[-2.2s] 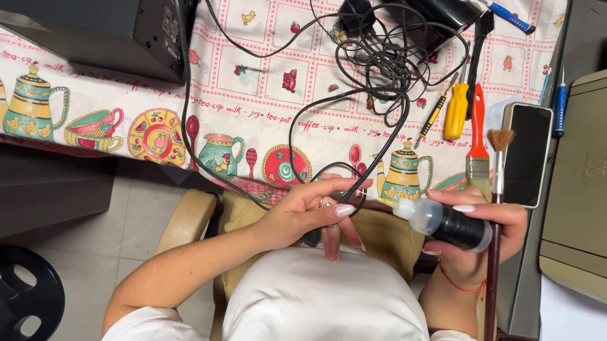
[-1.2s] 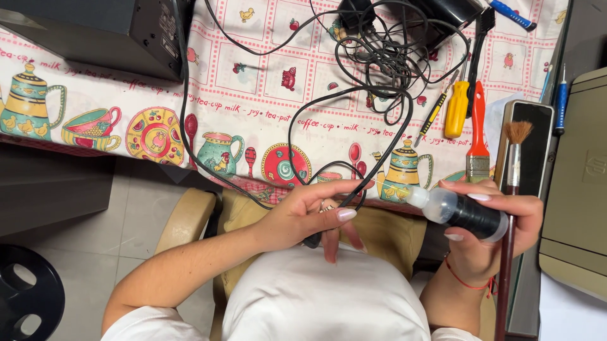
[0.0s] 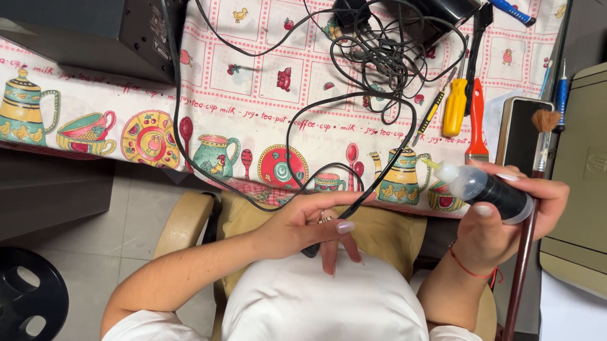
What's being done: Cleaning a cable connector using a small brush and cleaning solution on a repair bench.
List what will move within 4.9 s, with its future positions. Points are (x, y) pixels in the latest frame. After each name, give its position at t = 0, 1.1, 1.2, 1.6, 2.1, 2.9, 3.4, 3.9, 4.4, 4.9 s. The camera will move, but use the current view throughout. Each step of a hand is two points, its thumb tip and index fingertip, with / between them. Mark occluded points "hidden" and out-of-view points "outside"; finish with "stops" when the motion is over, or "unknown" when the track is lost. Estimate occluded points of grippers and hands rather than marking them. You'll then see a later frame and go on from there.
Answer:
needle-tip squeeze bottle with black band: (486, 191) (515, 158) (510, 160) (459, 144) stops
long thin brush with maroon handle: (526, 232) (539, 202) (531, 200) (478, 165) (583, 231) (485, 268) (490, 254) (516, 187) (489, 245) (459, 205)
thick black power cable: (365, 195) (376, 202) (378, 199) (369, 190) (363, 182) (359, 186) (362, 190) (372, 204) (375, 205) (389, 219)
left hand: (345, 226)/(369, 195) (350, 238)/(380, 208) (350, 236)/(378, 206) (346, 224)/(369, 194) (346, 215)/(363, 185) (343, 218)/(361, 187) (346, 220)/(365, 188) (347, 232)/(372, 204) (345, 228)/(370, 207) (345, 238)/(373, 225)
right hand: (484, 204)/(517, 185) (519, 164)/(539, 162) (515, 161)/(534, 162) (436, 147)/(477, 154) (568, 249)/(555, 232) (420, 226)/(410, 217) (447, 222)/(430, 218) (510, 166)/(490, 170) (461, 222)/(443, 223) (479, 196)/(452, 197)

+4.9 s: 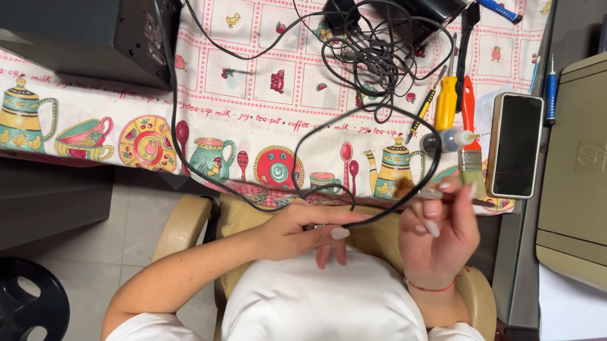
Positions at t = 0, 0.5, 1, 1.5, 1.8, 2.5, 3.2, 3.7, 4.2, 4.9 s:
long thin brush with maroon handle: (451, 198) (406, 204) (410, 211) (438, 200) (419, 207) (443, 180) (438, 195) (506, 222) (582, 271) (446, 149)
thick black power cable: (382, 214) (387, 216) (376, 211) (381, 217) (376, 216) (385, 218) (371, 228) (382, 240) (400, 214) (305, 182)
left hand: (339, 234)/(367, 220) (341, 241)/(372, 215) (339, 244)/(369, 208) (338, 246)/(369, 222) (339, 243)/(368, 222) (342, 243)/(371, 228) (353, 249)/(360, 251) (364, 246)/(369, 232) (394, 245)/(402, 243) (317, 214)/(324, 167)
right hand: (470, 189)/(443, 190) (403, 199)/(392, 210) (415, 200)/(400, 212) (456, 192)/(446, 196) (433, 195)/(419, 204) (465, 184)/(452, 177) (455, 192)/(435, 186) (530, 222)/(511, 215) outside/(579, 267) (427, 132)/(466, 129)

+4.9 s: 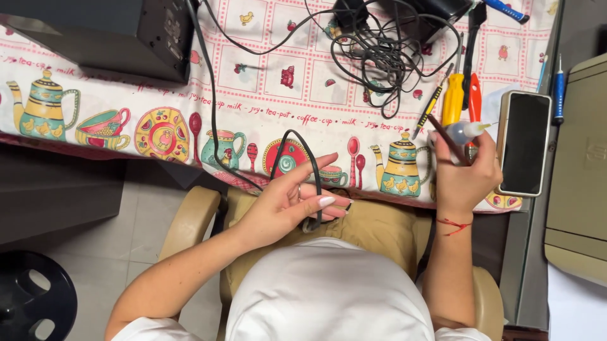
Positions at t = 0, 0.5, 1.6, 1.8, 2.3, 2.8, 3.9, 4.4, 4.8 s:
needle-tip squeeze bottle with black band: (461, 134) (436, 195) (383, 200) (385, 199) (393, 196) (403, 191) (415, 177) (461, 157) (458, 127)
long thin brush with maroon handle: (453, 149) (466, 253) (476, 230) (476, 230) (481, 227) (489, 224) (491, 208) (507, 168) (513, 127)
thick black power cable: (315, 169) (308, 169) (310, 169) (310, 169) (317, 171) (323, 177) (339, 193) (338, 186) (334, 177)
left hand: (325, 199)/(334, 156) (311, 184)/(334, 168) (311, 183)/(334, 173) (312, 184)/(335, 172) (314, 221)/(336, 168) (312, 223)/(341, 185) (306, 248)/(349, 241) (306, 242)/(354, 220) (319, 222)/(350, 193)
right hand: (436, 132)/(474, 130) (430, 207)/(466, 181) (389, 208)/(395, 189) (392, 207)/(398, 188) (403, 203)/(407, 185) (417, 199)/(420, 180) (434, 185)/(439, 166) (476, 163)/(475, 146) (442, 132)/(468, 146)

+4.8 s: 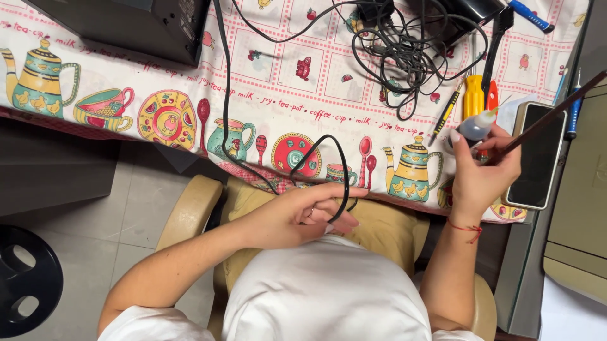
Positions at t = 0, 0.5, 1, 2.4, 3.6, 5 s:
needle-tip squeeze bottle with black band: (475, 129) (471, 144) stops
long thin brush with maroon handle: (531, 131) (543, 165) (481, 270) (479, 209) (427, 204) (383, 118)
thick black power cable: (346, 178) (342, 173) (339, 170) (363, 201) (344, 182) (336, 177)
left hand: (330, 224)/(363, 195) (324, 220)/(357, 187) (332, 214)/(355, 172) (333, 244)/(365, 241) (331, 228)/(370, 212) (326, 228)/(355, 185)
right hand: (456, 133)/(482, 148) (465, 144)/(504, 159) (446, 252)/(403, 236) (434, 194)/(414, 196) (408, 200)/(396, 197) (397, 136)/(418, 124)

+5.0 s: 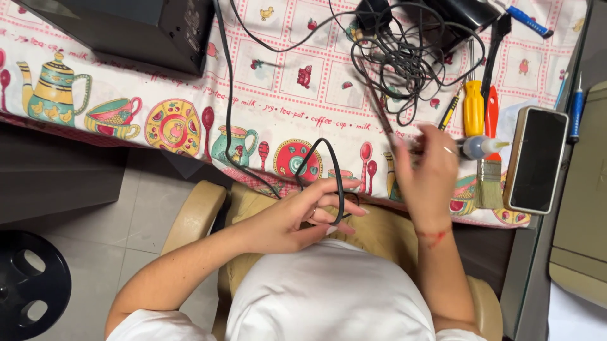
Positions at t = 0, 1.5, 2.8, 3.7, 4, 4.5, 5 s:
long thin brush with maroon handle: (384, 121) (396, 127) (396, 127) (396, 127) (393, 127) (426, 172) (435, 238)
thick black power cable: (339, 180) (341, 177) (342, 178) (343, 175) (340, 175) (329, 167) (329, 168)
left hand: (328, 230)/(357, 187) (331, 221)/(355, 183) (331, 225)/(357, 185) (334, 221)/(360, 187) (333, 228)/(351, 178) (329, 205)/(339, 168) (330, 202)/(335, 163)
right hand: (399, 140)/(420, 127) (545, 135)/(567, 130) (509, 163)/(567, 155) (441, 162)/(456, 168) (389, 152)/(402, 150) (408, 172)/(412, 170) (372, 195)/(371, 190)

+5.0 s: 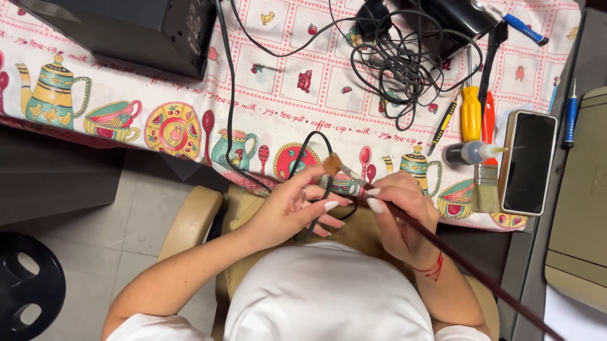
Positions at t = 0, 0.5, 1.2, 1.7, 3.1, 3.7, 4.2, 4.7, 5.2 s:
long thin brush with maroon handle: (441, 243) (415, 188) (484, 235) (414, 265) (443, 206) (412, 200) (417, 201) (406, 190) (410, 209)
thick black power cable: (331, 172) (339, 174) (326, 165) (340, 154) (360, 122) (369, 127) (366, 120) (355, 109) (348, 88)
left hand: (332, 206)/(337, 167) (333, 213)/(344, 177) (299, 160)/(302, 171) (329, 160)/(329, 162) (344, 149)/(361, 125) (345, 164)/(363, 137) (341, 154)/(357, 129) (336, 141)/(353, 119) (330, 117)/(340, 86)
right hand: (374, 200)/(374, 195) (391, 182)/(391, 180) (402, 190)/(403, 188) (363, 222)/(354, 217) (392, 173)/(379, 159) (374, 184)/(360, 184) (378, 180)/(364, 189) (379, 173)/(363, 179) (368, 174)/(350, 175)

